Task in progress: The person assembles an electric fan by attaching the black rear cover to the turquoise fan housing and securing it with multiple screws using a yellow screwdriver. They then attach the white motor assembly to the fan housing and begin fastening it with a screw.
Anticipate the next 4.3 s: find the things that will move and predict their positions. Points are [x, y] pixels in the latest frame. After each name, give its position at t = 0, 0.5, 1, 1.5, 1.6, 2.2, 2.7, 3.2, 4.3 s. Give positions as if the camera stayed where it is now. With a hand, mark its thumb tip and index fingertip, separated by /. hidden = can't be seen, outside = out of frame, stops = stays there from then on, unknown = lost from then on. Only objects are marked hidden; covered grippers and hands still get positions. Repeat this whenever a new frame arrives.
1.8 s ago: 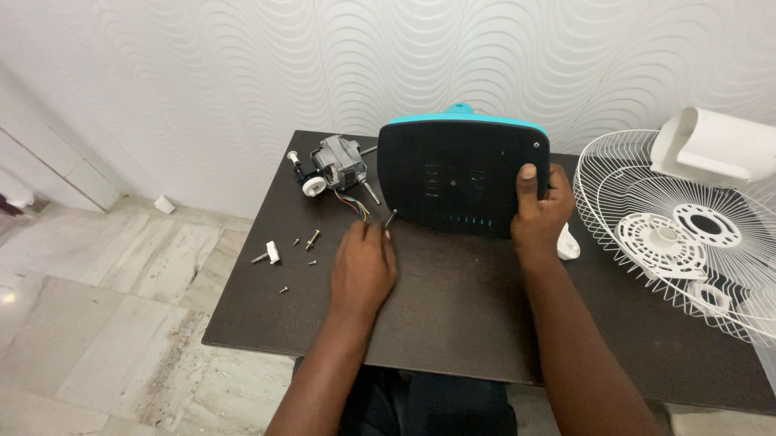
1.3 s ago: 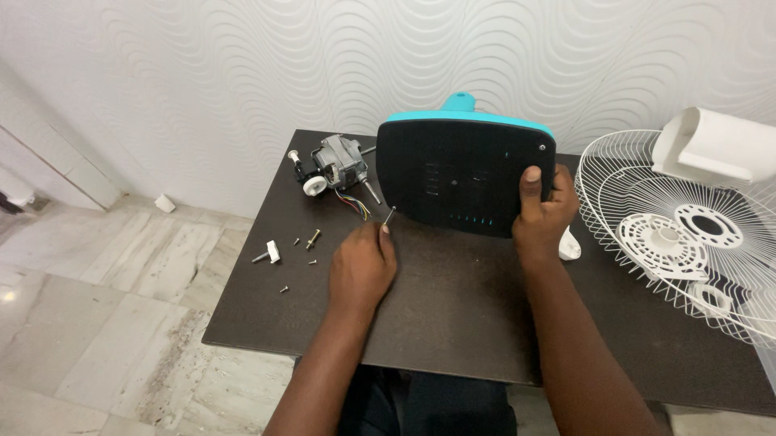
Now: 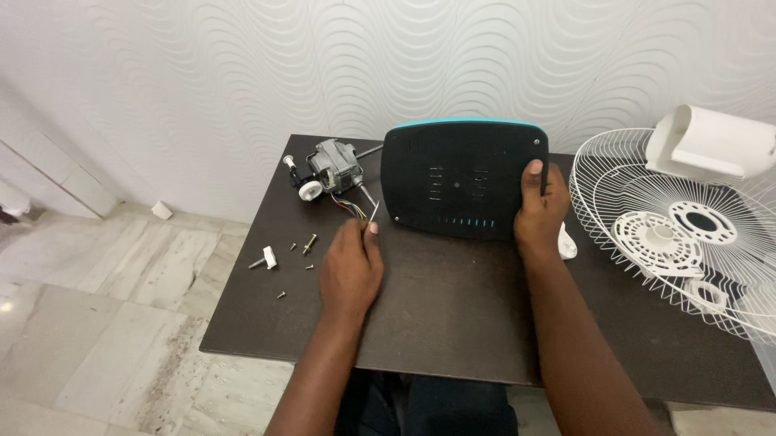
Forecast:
turquoise fan stand with black base cover: [463, 177] [475, 175] [481, 172] [477, 172] [480, 171] [486, 165] [493, 161] [492, 162] [487, 146]
yellow screwdriver: [371, 217] [377, 184] [385, 198] [393, 200] [396, 201] [426, 224] [444, 235] [435, 228] [446, 189]
left hand: [372, 226]/[365, 230] [382, 184]/[378, 190] [411, 198]/[393, 171] [427, 213]/[400, 199] [433, 218]/[403, 200] [452, 244]/[436, 211] [459, 260]/[459, 211] [452, 245]/[436, 205] [488, 190]/[462, 152]
right hand: [534, 163]/[524, 183] [546, 164]/[563, 142] [546, 160]/[568, 140] [519, 167]/[562, 138] [512, 167]/[546, 137] [499, 170]/[530, 142] [482, 188]/[530, 146] [468, 197]/[526, 138] [493, 206]/[516, 139]

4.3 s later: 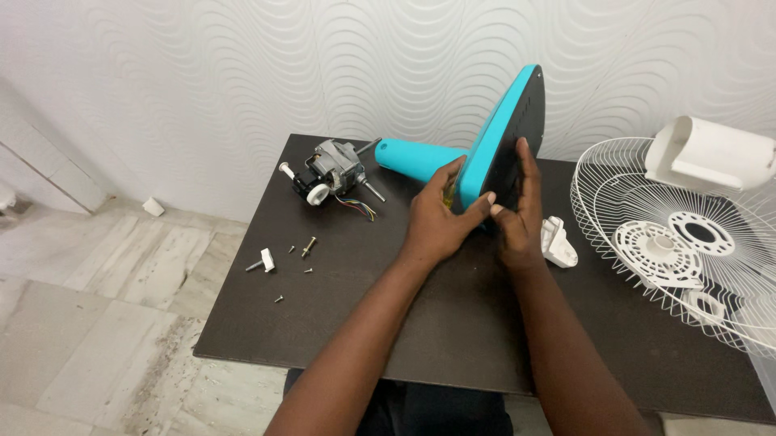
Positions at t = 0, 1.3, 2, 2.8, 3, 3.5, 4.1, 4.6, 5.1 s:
turquoise fan stand with black base cover: [492, 151] [500, 149] [495, 166] [505, 154] [521, 145] stops
yellow screwdriver: [450, 194] [468, 228] [465, 225] [461, 221] [456, 219] [447, 203] [416, 211] [369, 231] [382, 250]
left hand: [492, 196]/[466, 157] [494, 235]/[474, 187] [461, 203]/[485, 206] [488, 219]/[489, 188] [474, 219]/[476, 202] [455, 205]/[463, 198] [431, 220]/[414, 214] [383, 244]/[370, 240] [398, 237]/[375, 239]
right hand: [498, 212]/[521, 144] [498, 201]/[532, 145] [514, 196]/[519, 168] [489, 193]/[533, 146] [520, 181]/[563, 146] [523, 180]/[567, 148] [441, 212]/[443, 195] [433, 225]/[435, 218] [436, 223]/[436, 216]

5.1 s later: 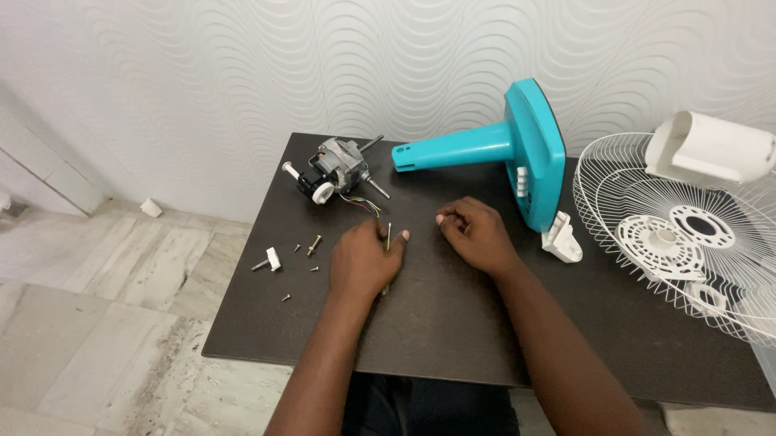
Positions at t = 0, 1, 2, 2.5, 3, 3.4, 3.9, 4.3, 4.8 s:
yellow screwdriver: [387, 248] [407, 265] stops
round white slotted motor cover: [660, 246] [660, 246] [660, 246] [641, 244] [680, 211] [651, 229] [488, 247] [438, 207] [442, 193]
left hand: [403, 236]/[380, 238] [435, 209]/[416, 216] [439, 211]/[418, 224] [442, 212]/[421, 225] [443, 212]/[423, 223] [443, 213]/[423, 226] [434, 193]/[414, 204] [376, 161]/[343, 138] [364, 168]/[312, 141]
right hand: [441, 221]/[441, 214] [444, 213]/[446, 209] [642, 211]/[674, 202] [628, 240]/[658, 226] [671, 202]/[678, 200] [621, 206]/[633, 210] [463, 240]/[477, 230] [424, 210]/[430, 197] [429, 210]/[427, 190]

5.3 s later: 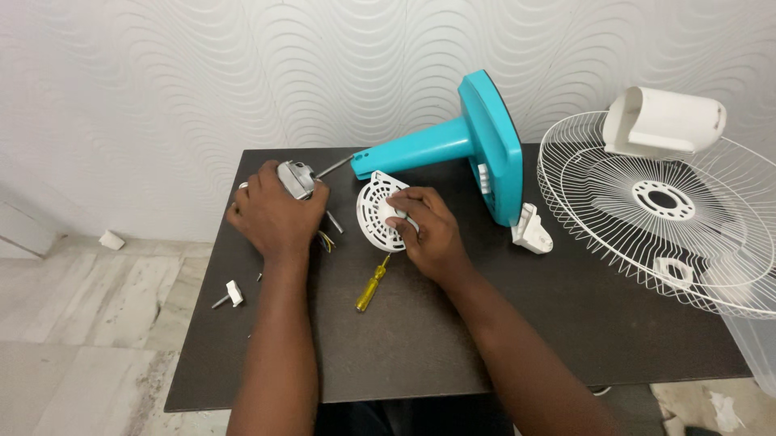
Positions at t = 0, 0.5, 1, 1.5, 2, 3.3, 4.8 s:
round white slotted motor cover: [383, 213] [391, 208] [402, 190] [385, 198] [369, 204] [356, 218] [376, 201]
metal fan motor: [295, 183] [314, 190] [341, 196] [346, 196] [342, 199] [348, 221] [367, 206]
left hand: [315, 185]/[272, 166] [327, 194]/[301, 169] [343, 201]/[320, 170] [351, 201]/[330, 165] [350, 204]/[343, 168] [346, 207]/[352, 176] [338, 189]/[350, 181]
right hand: [386, 220]/[389, 200] [401, 209]/[401, 191] [410, 199]/[417, 175] [397, 209]/[407, 189] [382, 223]/[391, 206] [366, 270]/[382, 179] [389, 223]/[410, 168]

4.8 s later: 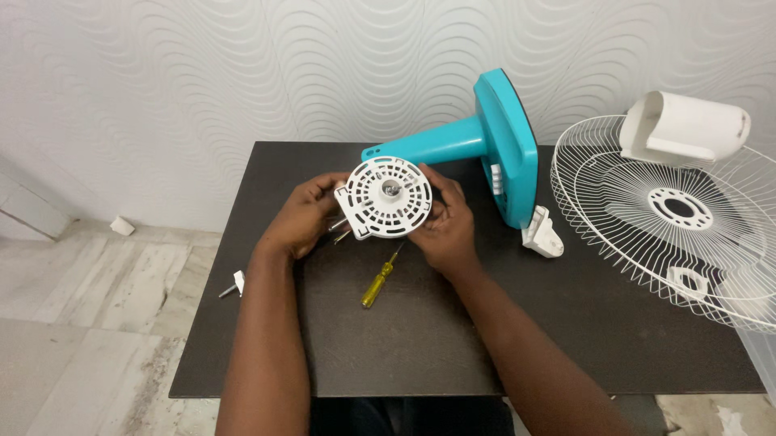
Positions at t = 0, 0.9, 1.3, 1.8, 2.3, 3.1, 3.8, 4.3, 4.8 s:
metal fan motor: [378, 201] [380, 198] [383, 199] [388, 202] stops
left hand: [348, 183]/[361, 176] [360, 188]/[350, 192] [365, 193]/[341, 196] [366, 199]/[342, 200] [368, 198]/[346, 201] [370, 200]/[352, 203] [369, 197]/[356, 197] [368, 196]/[353, 200] [368, 198]/[348, 203]
right hand: [399, 219]/[422, 165] [399, 226]/[418, 170] [404, 227]/[415, 171] [403, 214]/[414, 176] [410, 208]/[415, 177] [407, 210]/[415, 174] [411, 208]/[413, 193] [418, 199]/[417, 194] [417, 198]/[420, 192]

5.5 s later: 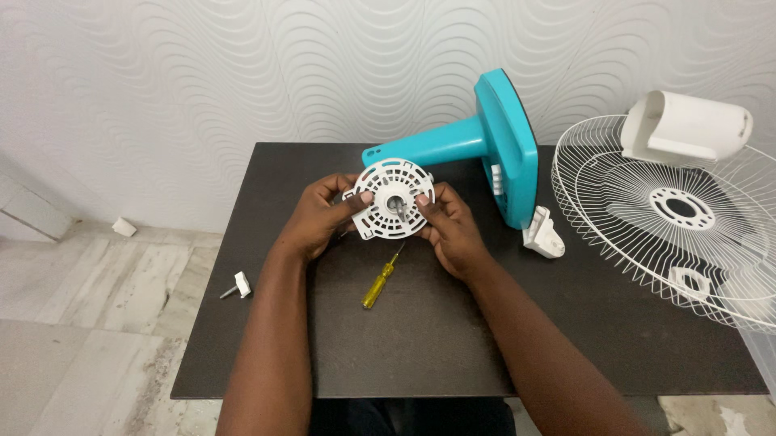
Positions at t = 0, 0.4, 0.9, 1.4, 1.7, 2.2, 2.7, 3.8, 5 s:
metal fan motor: [394, 205] [397, 205] [398, 205] [393, 206] [387, 211] [383, 217] [382, 218] [386, 221] [389, 219]
left hand: [371, 195]/[352, 201] [371, 197]/[358, 201] [371, 198]/[355, 204] [371, 200]/[367, 200] [326, 194]/[336, 198] [259, 248]/[261, 240] [245, 293]/[249, 282] [346, 222]/[344, 218] [373, 201]/[370, 199]
right hand: [423, 196]/[417, 198] [426, 194]/[420, 197] [426, 197]/[417, 194] [422, 197]/[419, 199] [417, 200]/[413, 201] [411, 205]/[412, 206] [410, 206]/[410, 206] [413, 204]/[413, 208] [420, 201]/[418, 206]

